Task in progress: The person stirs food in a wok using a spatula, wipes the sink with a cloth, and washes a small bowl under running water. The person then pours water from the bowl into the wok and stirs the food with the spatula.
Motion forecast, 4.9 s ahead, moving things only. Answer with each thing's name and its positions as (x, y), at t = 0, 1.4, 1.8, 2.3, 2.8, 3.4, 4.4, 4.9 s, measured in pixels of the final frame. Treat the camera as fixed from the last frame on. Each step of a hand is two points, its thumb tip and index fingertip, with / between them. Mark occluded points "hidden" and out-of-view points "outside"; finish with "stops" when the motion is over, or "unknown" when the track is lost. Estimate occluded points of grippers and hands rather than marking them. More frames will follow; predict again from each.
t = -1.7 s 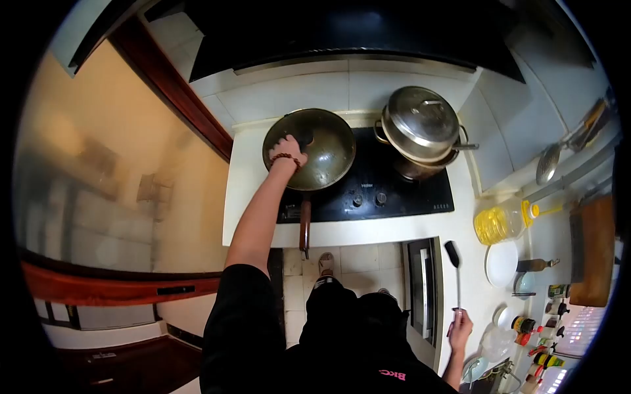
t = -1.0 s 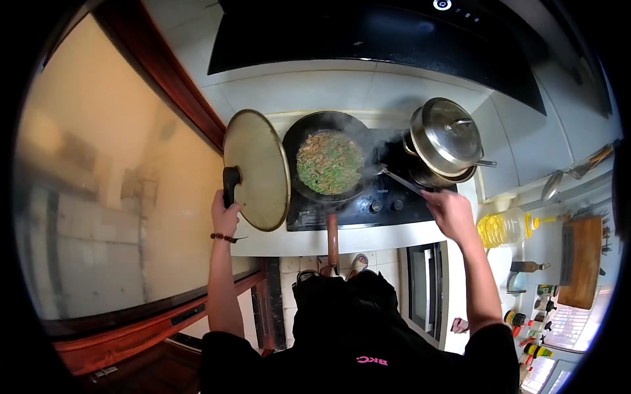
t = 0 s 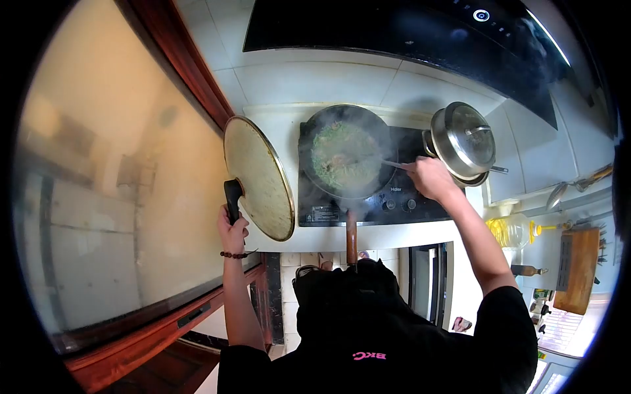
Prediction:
glass wok lid with black handle: (259, 178) (255, 189) (254, 190) (255, 191) (254, 194) (255, 193) (256, 197) (264, 205)
metal spatula: (380, 162) (364, 151) (381, 172) (359, 168) (382, 136) (371, 141) (371, 160) (386, 168)
left hand: (244, 216)/(237, 207) (244, 224)/(238, 217) (244, 227)/(237, 220) (245, 228)/(239, 220) (247, 231)/(240, 222) (248, 230)/(241, 221) (247, 232)/(240, 224) (253, 232)/(247, 227)
right hand: (412, 170)/(406, 165) (389, 168)/(379, 155) (420, 183)/(409, 173) (393, 179)/(388, 173) (405, 149)/(402, 147) (382, 148)/(382, 144) (394, 170)/(391, 166) (424, 189)/(413, 176)

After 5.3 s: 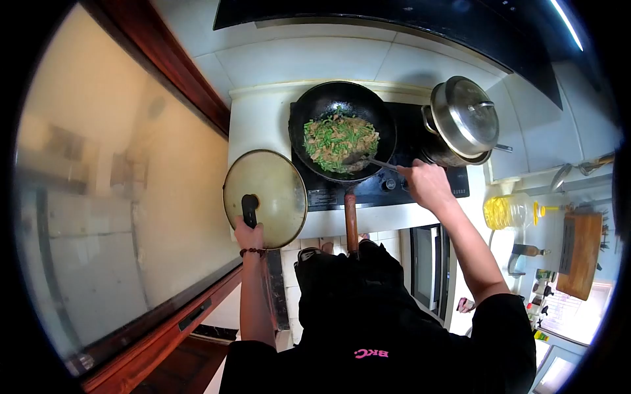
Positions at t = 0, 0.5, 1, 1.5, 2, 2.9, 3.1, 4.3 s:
metal spatula: (378, 163) (368, 149) (359, 135) (372, 149) (417, 166) (500, 275) (500, 275) (499, 284)
pink-edged gray cloth: (465, 305) (465, 305) (465, 305) (465, 305) (465, 305) (465, 305) (465, 305) (458, 323)
left hand: (258, 223)/(249, 221) (264, 214)/(254, 210) (268, 215)/(256, 209) (270, 210)/(252, 203) (322, 201)/(318, 198) (452, 279)/(449, 277) (451, 274)/(447, 273) (465, 288)/(462, 285)
right hand: (412, 174)/(399, 163) (404, 168)/(392, 156) (389, 154)/(378, 140) (409, 177)/(398, 162) (436, 203)/(435, 188) (494, 294)/(495, 296) (493, 292)/(495, 294) (460, 328)/(469, 326)

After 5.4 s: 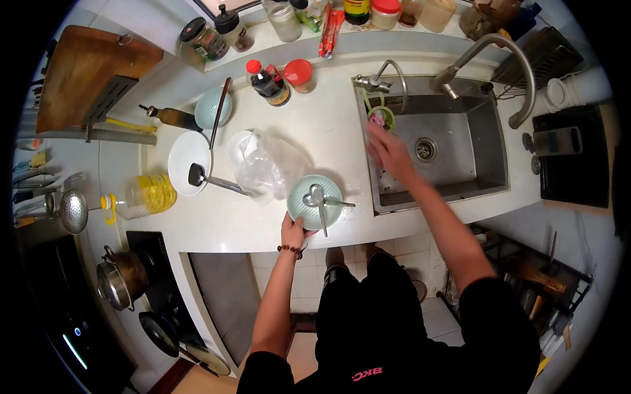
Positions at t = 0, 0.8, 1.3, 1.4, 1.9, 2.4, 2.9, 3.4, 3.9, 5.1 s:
pink-edged gray cloth: (377, 138) (353, 188) (327, 202) (336, 212) (464, 200) (433, 188) (395, 205) (408, 130) (386, 152) (386, 183)
light blue ribbed bowl: (314, 202) (282, 213) stops
metal spoon: (320, 207) (286, 217) stops
metal spoon: (329, 202) (295, 214) stops
left hand: (300, 215)/(299, 204) (269, 223)/(270, 214) (256, 240)/(270, 244) (263, 253)/(272, 258) (295, 271)/(297, 275) (322, 292)/(325, 293) (325, 269)/(328, 270) (356, 294)/(358, 295) (372, 300)/(375, 299) (375, 292)/(377, 291)
right hand: (375, 137)/(370, 124) (351, 177)/(344, 171) (326, 216)/(322, 201) (335, 229)/(330, 215) (469, 206)/(473, 195) (442, 188)/(441, 181) (402, 211)/(397, 204) (411, 122)/(409, 119) (392, 149)/(387, 144) (388, 180)/(380, 180)

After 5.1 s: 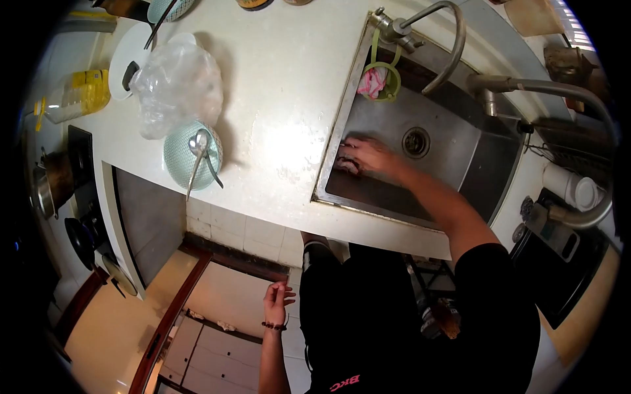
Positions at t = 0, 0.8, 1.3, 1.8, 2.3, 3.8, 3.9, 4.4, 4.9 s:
pink-edged gray cloth: (350, 158) (349, 167) (425, 215) (397, 328) (345, 351) (330, 217) (340, 144) (259, 80) (221, 76)
clear plastic bag: (178, 89) (178, 89) (178, 89) (178, 89) (178, 89) (265, 80) (264, 90) (221, 93) (197, 86)
left hand: (281, 284)/(285, 282) (276, 287)/(280, 283) (308, 254)/(315, 248) (332, 302)/(332, 296) (314, 318)/(311, 313) (221, 65)/(200, 81) (231, 75)/(207, 86) (173, 76)/(169, 79) (156, 77)/(159, 63)
right hand: (353, 159)/(343, 153) (360, 173)/(354, 174) (438, 239)/(435, 209) (397, 358)/(410, 339) (352, 371)/(360, 361) (503, 316)/(338, 116) (518, 193)/(320, 39) (238, 63)/(249, 89) (195, 60)/(225, 78)

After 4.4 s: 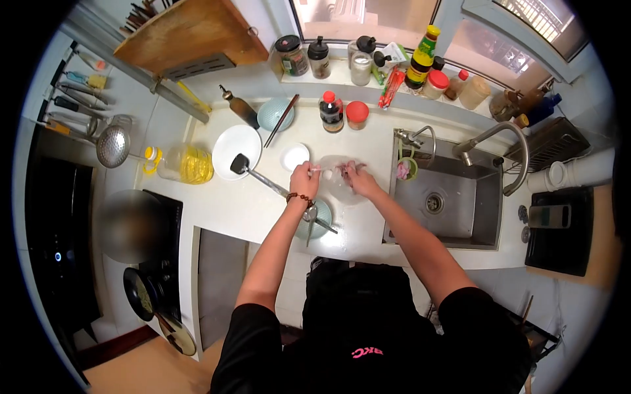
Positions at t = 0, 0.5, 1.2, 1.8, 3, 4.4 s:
pink-edged gray cloth: (349, 174) (339, 170) (347, 168) (379, 227) (365, 223) (365, 223)
metal sink strainer basket: (434, 203) (434, 203) (434, 203) (434, 203) (437, 198) (336, 179)
left hand: (317, 167)/(312, 169) (311, 166)/(309, 159) (316, 166)/(312, 162) (318, 167)/(315, 169) (317, 168)/(315, 167) (341, 194)/(325, 181)
right hand: (348, 165)/(348, 179) (340, 161)/(347, 171) (353, 149)/(360, 158) (393, 207)/(385, 210) (442, 201)/(442, 201) (343, 177)/(341, 175)

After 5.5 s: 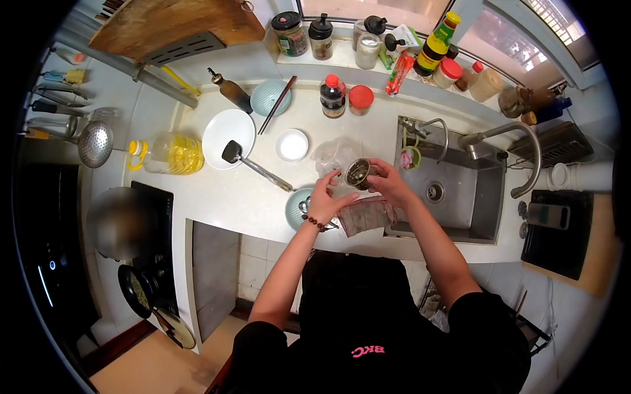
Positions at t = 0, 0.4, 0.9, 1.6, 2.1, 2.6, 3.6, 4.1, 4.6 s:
clear plastic bag: (337, 161) (341, 169) (340, 167) (342, 174) (345, 174) (345, 170) (358, 166) stops
metal sink strainer basket: (359, 173) (355, 173) (350, 167) (342, 164) (342, 165) (358, 166) (456, 203) (446, 190) (439, 192)
left hand: (346, 190)/(335, 173) (323, 148)/(318, 147) (321, 147)/(320, 149) (324, 156)/(324, 157) (326, 151)/(326, 151) (325, 155)/(324, 153) (451, 205)/(450, 203) (447, 191)/(446, 190) (435, 196)/(435, 193)
right hand: (369, 177)/(364, 160) (351, 176)/(352, 158) (345, 169)/(350, 151) (344, 183)/(346, 163) (342, 174)/(344, 155) (354, 173)/(360, 155) (486, 198)/(491, 187) (491, 167)/(496, 150) (491, 168)/(494, 152)

